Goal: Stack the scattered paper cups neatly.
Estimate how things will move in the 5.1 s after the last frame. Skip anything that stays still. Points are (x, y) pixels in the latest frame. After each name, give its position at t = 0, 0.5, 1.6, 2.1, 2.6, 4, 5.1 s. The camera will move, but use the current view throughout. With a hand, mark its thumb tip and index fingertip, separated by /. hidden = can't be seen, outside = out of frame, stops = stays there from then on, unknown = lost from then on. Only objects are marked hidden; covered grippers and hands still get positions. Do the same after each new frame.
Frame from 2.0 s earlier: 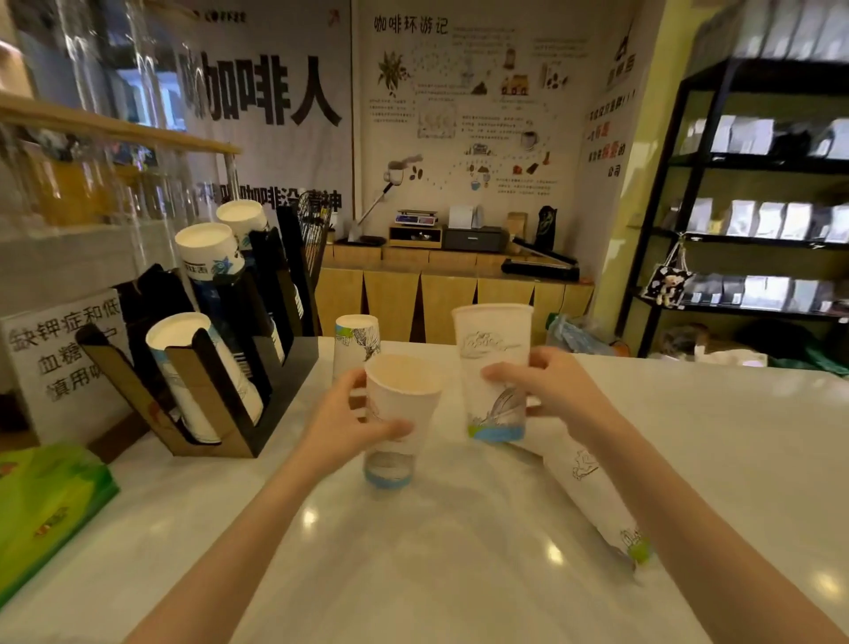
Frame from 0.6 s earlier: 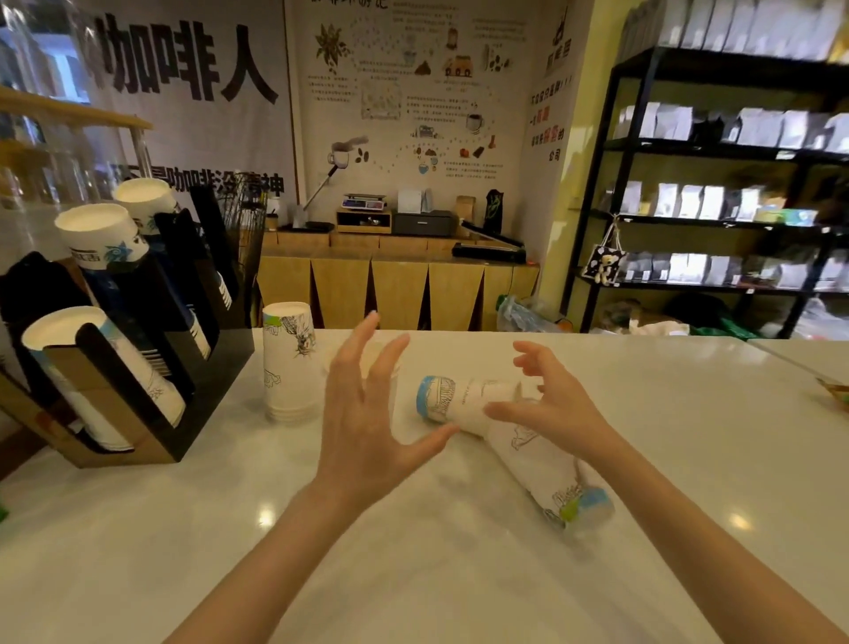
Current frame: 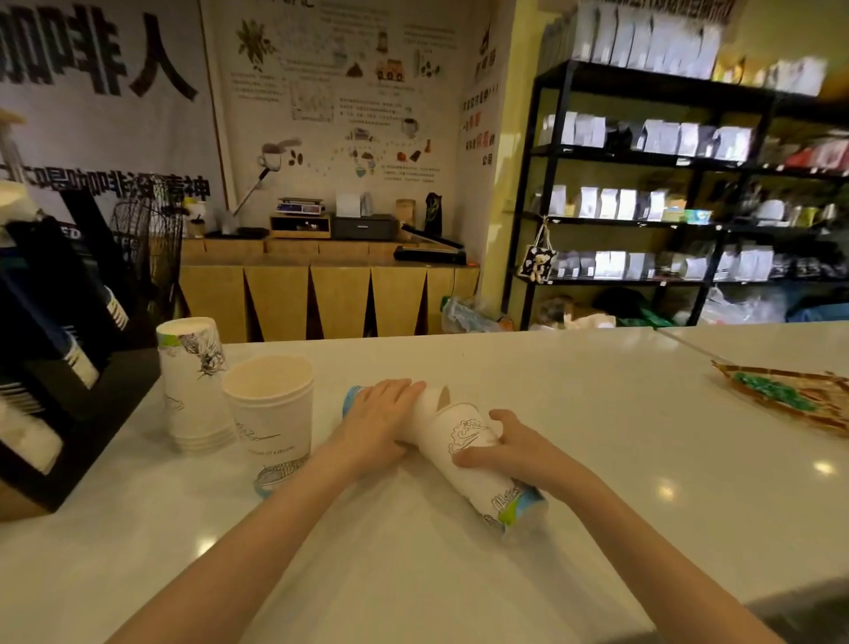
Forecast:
white paper cup with blue base: (275, 425) (275, 425) (260, 439) (264, 437) (283, 422) (184, 319) (196, 346)
white paper cup with blue base: (395, 412) (392, 305) (263, 376) hidden hidden hidden hidden
white paper cup with blue base: (480, 465) (473, 443) (271, 305) (263, 363) (268, 350) hidden hidden
short stack of white paper cups: (195, 382) (195, 382) (195, 382) (195, 382) (195, 382) (199, 413) (211, 425)
left hand: (413, 440)/(424, 380) (408, 325)/(379, 250) (284, 388)/(243, 337) (282, 390)/(234, 331) (283, 378)/(276, 349) (205, 378)/(179, 367) (217, 389)/(185, 367)
right hand: (452, 452)/(489, 406) (456, 426)/(469, 402) (256, 325)/(292, 263) (266, 404)/(282, 356) (272, 473)/(280, 408) (159, 311)/(182, 265) (195, 384)/(220, 360)

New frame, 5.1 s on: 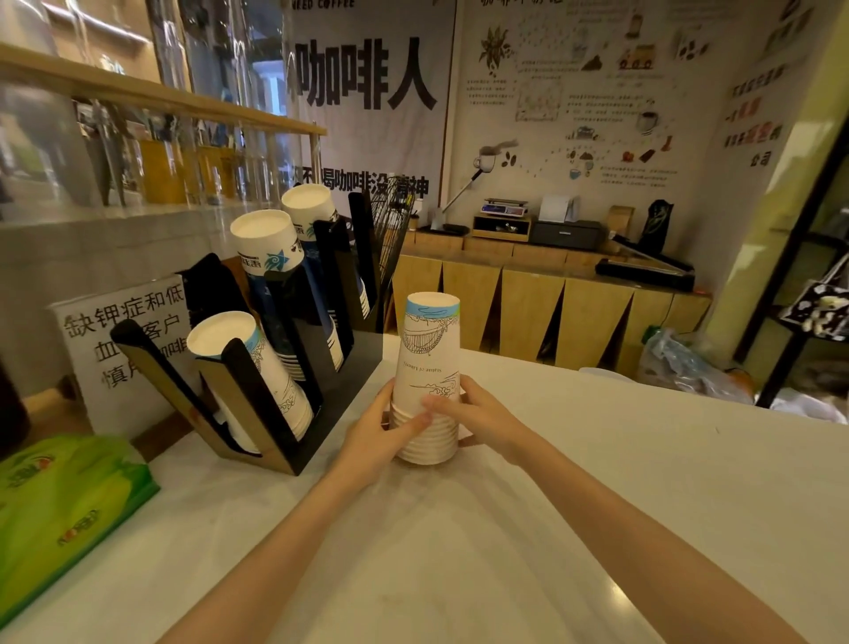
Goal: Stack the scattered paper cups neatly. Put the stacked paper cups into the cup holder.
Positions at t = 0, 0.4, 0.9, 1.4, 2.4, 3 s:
white paper cup with blue base: (428, 359) (409, 249) (198, 137) (130, 173) (207, 312) (217, 313)
short stack of white paper cups: (426, 442) (393, 367) (195, 311) (162, 327) hidden hidden
left hand: (442, 412)/(411, 373) (408, 334)/(377, 271) (214, 268)/(183, 196) (167, 283)/(157, 232) (213, 332)/(186, 267) (244, 269)/(188, 183)
right hand: (420, 396)/(439, 371) (404, 305)/(413, 279) (182, 199)/(234, 195) (134, 217)/(188, 223) (266, 325)/(266, 337) (275, 327)/(285, 332)

